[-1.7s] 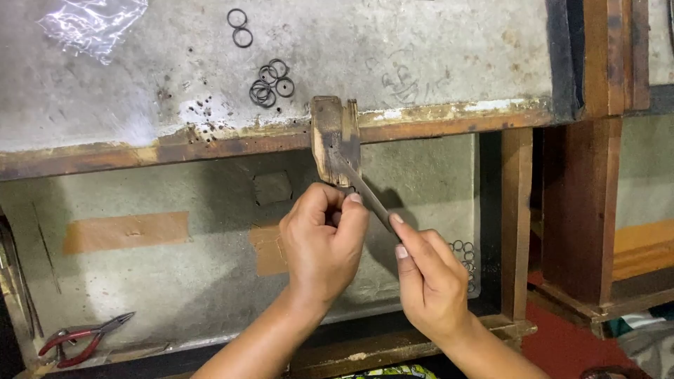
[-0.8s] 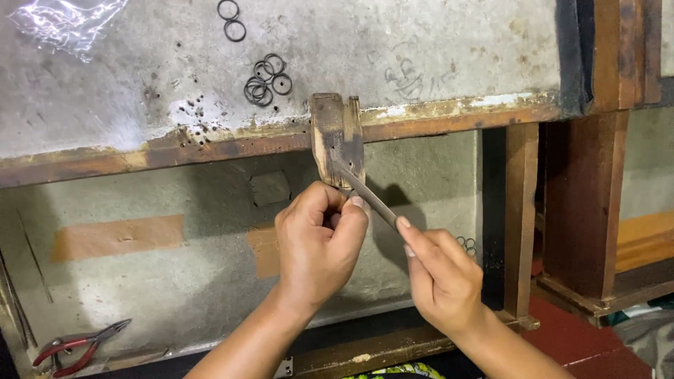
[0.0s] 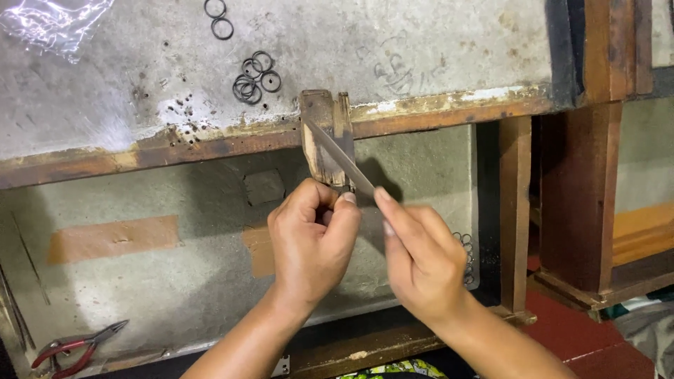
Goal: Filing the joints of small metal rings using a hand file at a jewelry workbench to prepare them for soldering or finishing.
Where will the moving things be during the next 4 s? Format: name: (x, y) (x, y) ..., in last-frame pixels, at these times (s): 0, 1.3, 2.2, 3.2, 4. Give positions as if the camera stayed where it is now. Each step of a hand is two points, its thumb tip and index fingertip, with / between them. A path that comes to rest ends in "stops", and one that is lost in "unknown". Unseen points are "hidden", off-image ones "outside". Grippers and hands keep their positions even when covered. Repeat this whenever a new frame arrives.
steel hand file: (348, 166) (342, 168) (376, 194) (377, 168) (399, 198)
small dark metal ring: (345, 189) (344, 190) (347, 191) (365, 219) (379, 238)
left hand: (345, 199)/(329, 223) (345, 199)/(330, 224) (348, 198)/(335, 221) (368, 228)/(372, 230) (374, 235)/(376, 228)
right hand: (389, 222)/(384, 197) (388, 222)/(378, 200) (406, 250)/(401, 216) (383, 226)/(374, 213) (383, 253)/(384, 248)

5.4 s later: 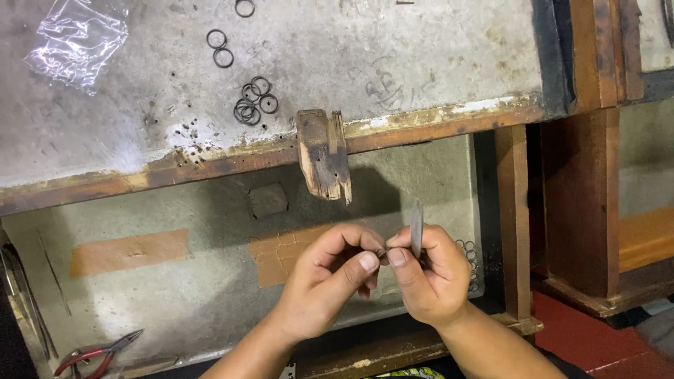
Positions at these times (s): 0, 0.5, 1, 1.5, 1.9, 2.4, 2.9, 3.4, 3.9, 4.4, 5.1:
steel hand file: (416, 232) (403, 221) (383, 196) (345, 189) (326, 184) (329, 185) (321, 188) (322, 190) (341, 174) (329, 202) (322, 193)
small dark metal ring: (382, 253) (379, 246) (354, 226) (341, 206) (347, 204) (346, 204) (347, 203) (348, 205) (350, 205) (346, 210) (349, 205)
left hand: (370, 259)/(377, 254) (367, 253)/(371, 245) (343, 229)/(349, 222) (336, 208)/(337, 208) (335, 205)/(337, 209) (337, 206)/(339, 210) (340, 205)/(341, 212) (341, 204)/(344, 201) (339, 204)/(346, 198) (340, 204)/(344, 203) (344, 205)/(347, 198)
right hand: (397, 253)/(396, 246) (392, 248)/(389, 237) (403, 237)/(384, 216) (378, 221)/(364, 211) (366, 196)/(355, 194) (369, 196)/(359, 196) (366, 195)/(358, 195) (363, 195)/(353, 199) (359, 201)/(363, 194) (350, 203)/(352, 203) (371, 194)/(362, 196)

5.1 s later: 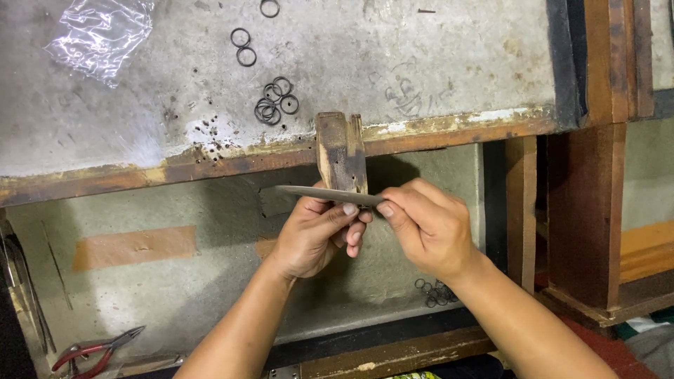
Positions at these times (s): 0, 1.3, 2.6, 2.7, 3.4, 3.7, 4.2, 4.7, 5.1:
steel hand file: (337, 196) (367, 197) (351, 191) (347, 192) (346, 192) (339, 194) (366, 199) (396, 203) (345, 198)
right hand: (387, 199)/(377, 201) (408, 206)/(402, 208) (382, 196)/(374, 202) (377, 197)/(368, 205) (376, 197)/(369, 206) (362, 206)/(354, 214) (395, 206)/(390, 214) (424, 212)/(417, 219) (377, 200)/(372, 209)

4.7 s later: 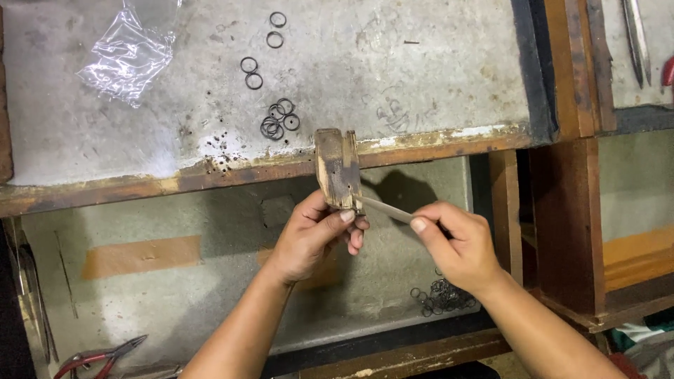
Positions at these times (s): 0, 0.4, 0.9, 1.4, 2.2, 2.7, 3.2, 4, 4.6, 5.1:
steel hand file: (390, 211) (342, 204) (338, 204) (371, 203) (341, 206) (357, 203) (405, 199) (388, 237) (407, 235) (423, 244)
small dark metal ring: (358, 214) (358, 216) (357, 216) (358, 212) (358, 215) (358, 213) (359, 214) (371, 242) (386, 245) (393, 258)
left hand: (350, 214)/(355, 207) (351, 215)/(357, 208) (351, 215)/(357, 208) (351, 212)/(357, 203) (350, 212)/(355, 204) (350, 214)/(352, 204) (352, 214)/(354, 210) (370, 240)/(380, 244) (377, 243)/(383, 240) (389, 268)/(389, 249)
right hand: (416, 219)/(409, 226) (372, 207)/(367, 215) (372, 206)/(368, 212) (400, 210)/(394, 214) (377, 206)/(374, 213) (388, 208)/(382, 212) (430, 210)/(423, 212) (379, 262)/(384, 248) (390, 256)/(388, 235) (408, 261)/(399, 255)

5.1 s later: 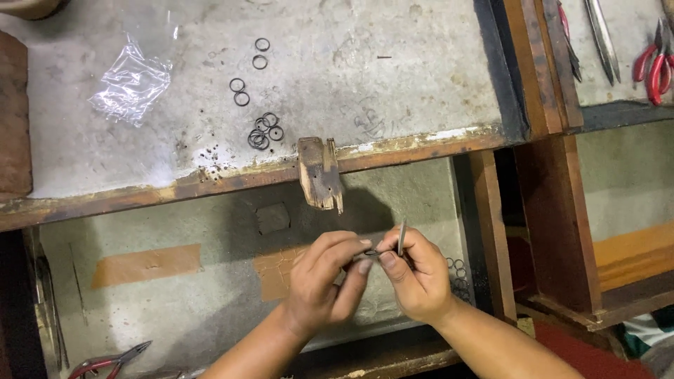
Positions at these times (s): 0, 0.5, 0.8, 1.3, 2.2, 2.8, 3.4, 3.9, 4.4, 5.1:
steel hand file: (401, 240) (394, 238) (384, 239) (385, 229) (380, 224) (385, 227) (473, 181) (455, 177) (444, 179) (436, 182)
left hand: (366, 262)/(365, 244) (369, 262)/(368, 251) (363, 256)/(361, 257) (367, 252)/(363, 240) (367, 248)/(369, 246) (372, 250)/(373, 244) (400, 273)/(408, 258) (334, 262)/(354, 238) (251, 147)/(252, 139) (248, 133)/(244, 125)
right hand: (387, 257)/(380, 253) (383, 256)/(376, 249) (374, 255)/(370, 249) (379, 247)/(372, 245) (378, 244)/(372, 242) (380, 245)/(375, 241) (448, 200)/(440, 197) (434, 201)/(426, 199) (427, 199)/(420, 195) (420, 202)/(412, 197)

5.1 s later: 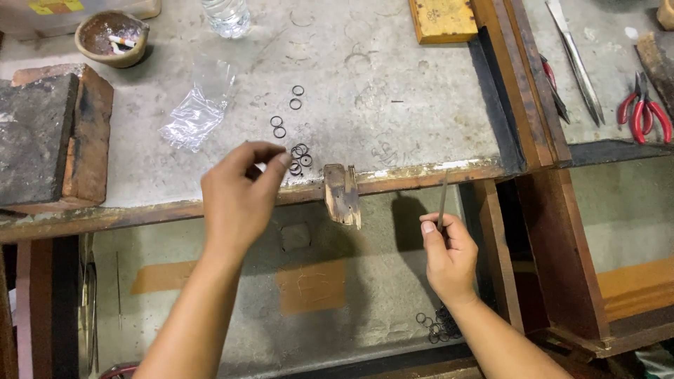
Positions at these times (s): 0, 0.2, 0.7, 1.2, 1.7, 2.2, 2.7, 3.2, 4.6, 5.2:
steel hand file: (442, 206) (434, 214) (394, 244) (379, 259) (376, 272) (381, 288) (395, 263) (390, 260) (386, 249) (393, 240)
small dark metal ring: (286, 155) (334, 213) (374, 258) (366, 266) (363, 275) (374, 278) (380, 273) (379, 270) (371, 256) (353, 239)
left hand: (286, 158)/(283, 152) (335, 224)/(333, 211) (365, 264)/(376, 256) (361, 268)/(368, 266) (361, 276)/(355, 282) (367, 277)/(366, 285) (376, 275)/(382, 269) (375, 276)/(375, 275) (371, 265)/(372, 242) (353, 243)/(358, 245)
right hand: (428, 224)/(421, 219) (417, 236)/(413, 229) (386, 258)/(383, 262) (373, 271)/(380, 273) (370, 279)/(378, 278) (380, 291)/(384, 279) (387, 272)/(388, 269) (384, 271)/(381, 263) (383, 265)/(378, 260) (390, 259)/(383, 252)

